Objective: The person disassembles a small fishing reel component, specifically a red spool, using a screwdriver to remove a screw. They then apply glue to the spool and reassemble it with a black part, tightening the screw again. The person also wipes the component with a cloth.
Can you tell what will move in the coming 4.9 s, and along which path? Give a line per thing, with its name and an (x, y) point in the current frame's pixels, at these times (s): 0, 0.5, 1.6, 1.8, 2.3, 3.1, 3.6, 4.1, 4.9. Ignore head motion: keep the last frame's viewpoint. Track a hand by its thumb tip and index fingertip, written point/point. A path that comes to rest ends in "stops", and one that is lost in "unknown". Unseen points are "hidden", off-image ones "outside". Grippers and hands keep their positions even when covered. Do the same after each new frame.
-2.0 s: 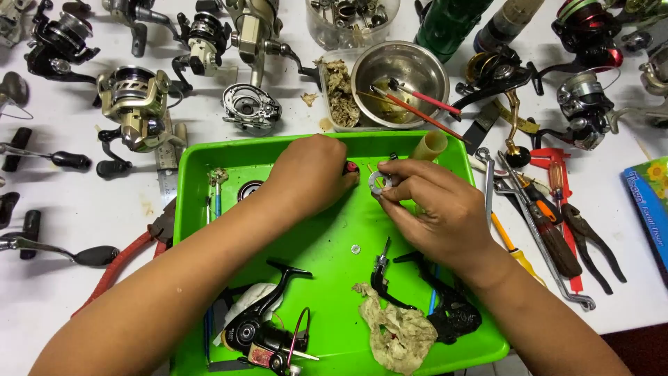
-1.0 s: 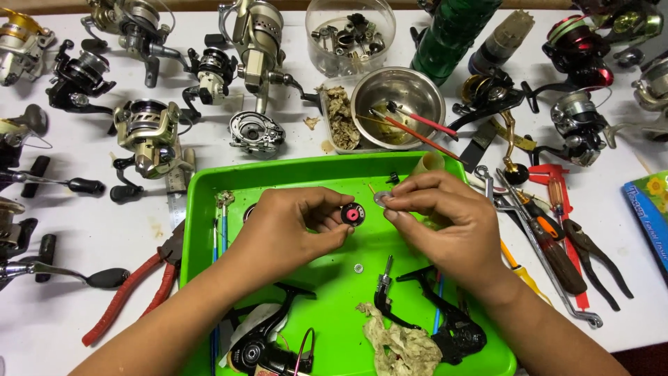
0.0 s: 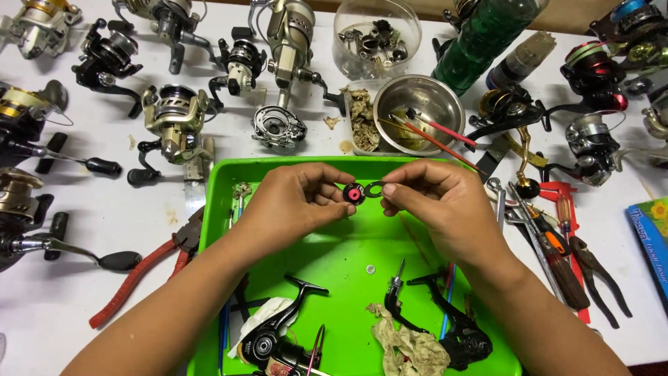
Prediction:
small black cylindrical reel part with red core: (354, 193) (355, 194) (356, 194) (356, 195) (355, 196) (357, 199) (355, 200) (356, 200) (336, 177)
gray ring-shaped cover plate: (376, 189) (358, 195) (358, 196) (358, 196) (356, 195) (358, 199) (356, 200) (357, 200) (336, 177)
left hand: (350, 209)/(353, 186) (350, 209)/(361, 181) (357, 212)/(362, 184) (355, 209)/(361, 185) (353, 203)/(360, 185) (355, 207)/(366, 186) (352, 205)/(364, 190) (350, 208)/(364, 189) (332, 183)/(341, 166)
right hand: (385, 190)/(386, 185) (369, 198)/(370, 192) (367, 196)/(368, 193) (367, 195)/(367, 192) (365, 196)/(366, 189) (368, 198)/(367, 192) (364, 199)/(365, 194) (365, 198)/(364, 194) (363, 203)/(358, 193)

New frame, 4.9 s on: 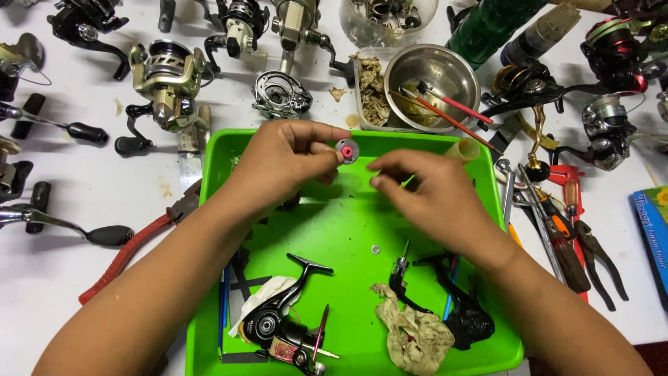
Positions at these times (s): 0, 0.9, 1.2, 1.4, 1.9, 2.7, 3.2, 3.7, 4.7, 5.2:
small black cylindrical reel part with red core: (347, 151) (350, 152) (349, 147) (347, 143) (350, 143) (368, 188) (369, 189) (369, 191) (368, 190) (357, 163)
gray ring-shaped cover plate: (347, 151) (350, 151) (349, 147) (347, 143) (350, 142) (368, 188) (369, 189) (369, 191) (368, 189) (357, 163)
left hand: (342, 157)/(352, 140) (338, 163)/(343, 121) (333, 157)/(340, 115) (336, 154)/(339, 113) (340, 154)/(342, 112) (360, 195)/(365, 142) (360, 197)/(365, 136) (355, 200)/(361, 125) (358, 196)/(369, 150) (345, 172)/(349, 122)
right hand: (375, 180)/(369, 170) (361, 203)/(361, 202) (368, 191)/(363, 186) (362, 200)/(360, 193) (352, 202)/(363, 203) (368, 176)/(365, 171) (372, 177)/(368, 176) (372, 176)/(370, 179) (372, 177)/(365, 174) (384, 159)/(368, 132)

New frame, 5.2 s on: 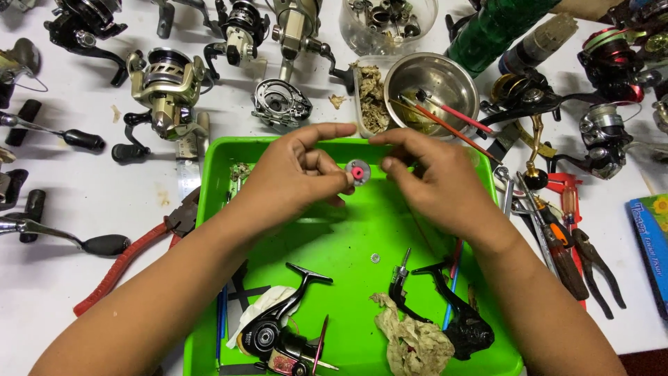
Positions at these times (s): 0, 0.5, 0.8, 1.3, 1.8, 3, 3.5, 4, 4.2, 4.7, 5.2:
small black cylindrical reel part with red core: (358, 172) (345, 150) (344, 150) (355, 163) (355, 164) (356, 166) (349, 156) (349, 157) (350, 158) (352, 162) (354, 162)
gray ring-shaped cover plate: (358, 172) (345, 150) (344, 150) (355, 162) (355, 162) (356, 165) (349, 156) (349, 157) stops
left hand: (346, 182)/(350, 132) (337, 159)/(328, 111) (336, 159)/(329, 112) (349, 172)/(341, 123) (349, 175)/(340, 128) (350, 178)/(342, 131) (342, 166)/(333, 121) (342, 167)/(333, 122) (342, 169)/(333, 124) (345, 171)/(337, 128) (347, 175)/(339, 130)
right hand: (386, 169)/(370, 142) (349, 175)/(363, 173) (344, 175)/(358, 174) (384, 170)/(379, 164) (365, 171)/(360, 170) (369, 174)/(365, 168) (381, 177)/(374, 171) (374, 173)/(372, 172) (375, 171)/(375, 170) (370, 172)/(367, 167) (367, 166)/(365, 166)

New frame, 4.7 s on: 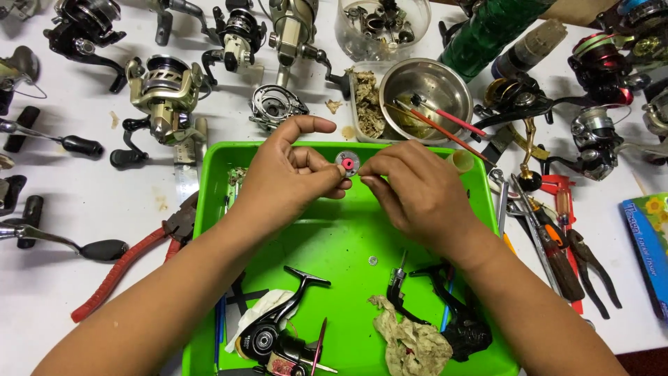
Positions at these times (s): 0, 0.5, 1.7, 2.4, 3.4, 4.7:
small black cylindrical reel part with red core: (348, 164) (349, 165) (348, 163) (353, 178) (355, 190) (359, 191)
gray ring-shaped cover plate: (348, 163) (348, 162) (348, 162) (353, 178) (355, 190) (359, 191)
yellow and white screwdriver: (508, 243) (508, 243) (508, 243) (508, 243) (508, 243) (547, 163)
left hand: (341, 174)/(333, 131) (342, 177)/(334, 133) (342, 172)/(333, 131) (350, 180)/(358, 156) (351, 191)/(361, 177) (355, 193)/(369, 180)
right hand: (365, 174)/(362, 169) (362, 168)/(359, 167) (359, 178)/(356, 165) (429, 261)/(397, 229) (580, 270)/(580, 244) (577, 186)/(584, 133)

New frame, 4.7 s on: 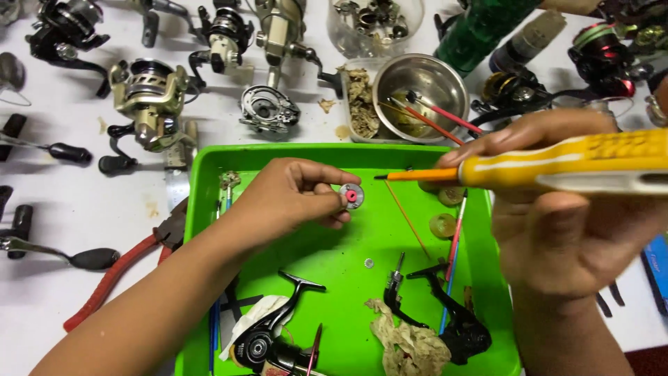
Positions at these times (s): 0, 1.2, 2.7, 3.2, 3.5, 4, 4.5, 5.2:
yellow and white screwdriver: (543, 169) (429, 175) (435, 173) (436, 176) (441, 179) (451, 187) (428, 197) (383, 202)
right hand: (572, 201)/(581, 142) (442, 195)/(496, 127) (441, 188)/(497, 136) (452, 195)/(517, 115) (456, 198)/(523, 105) (465, 197)/(574, 142) (428, 221)/(492, 188) (359, 221)/(371, 204)

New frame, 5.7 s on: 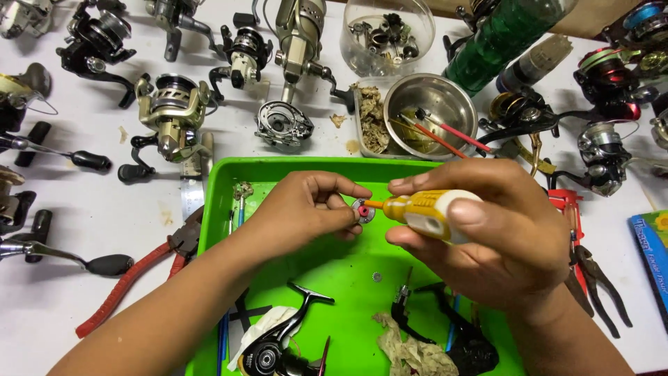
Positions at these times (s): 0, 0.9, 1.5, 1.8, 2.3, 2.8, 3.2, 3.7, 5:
small black cylindrical reel part with red core: (363, 211) (363, 211) (363, 211) (364, 212) (365, 217) (368, 227) stops
gray ring-shaped cover plate: (363, 212) (363, 211) (363, 211) (364, 212) (365, 217) (368, 227) stops
yellow and white screwdriver: (426, 212) (429, 191) (428, 181) (441, 186) (438, 190) (439, 214) (432, 219) (433, 212) (433, 220)
left hand: (359, 214)/(371, 198) (360, 215)/(371, 199) (361, 215)/(370, 200) (359, 218)/(370, 202) (360, 224)/(372, 207) (362, 234)/(377, 216) (366, 234)/(377, 217) stops
right hand: (398, 237)/(456, 205) (395, 213)/(449, 177) (452, 203)/(452, 152) (479, 213)/(482, 151) (452, 206)/(466, 178) (421, 244)/(461, 205) (420, 245)/(452, 207) (478, 232)/(463, 188) (406, 245)/(458, 196)

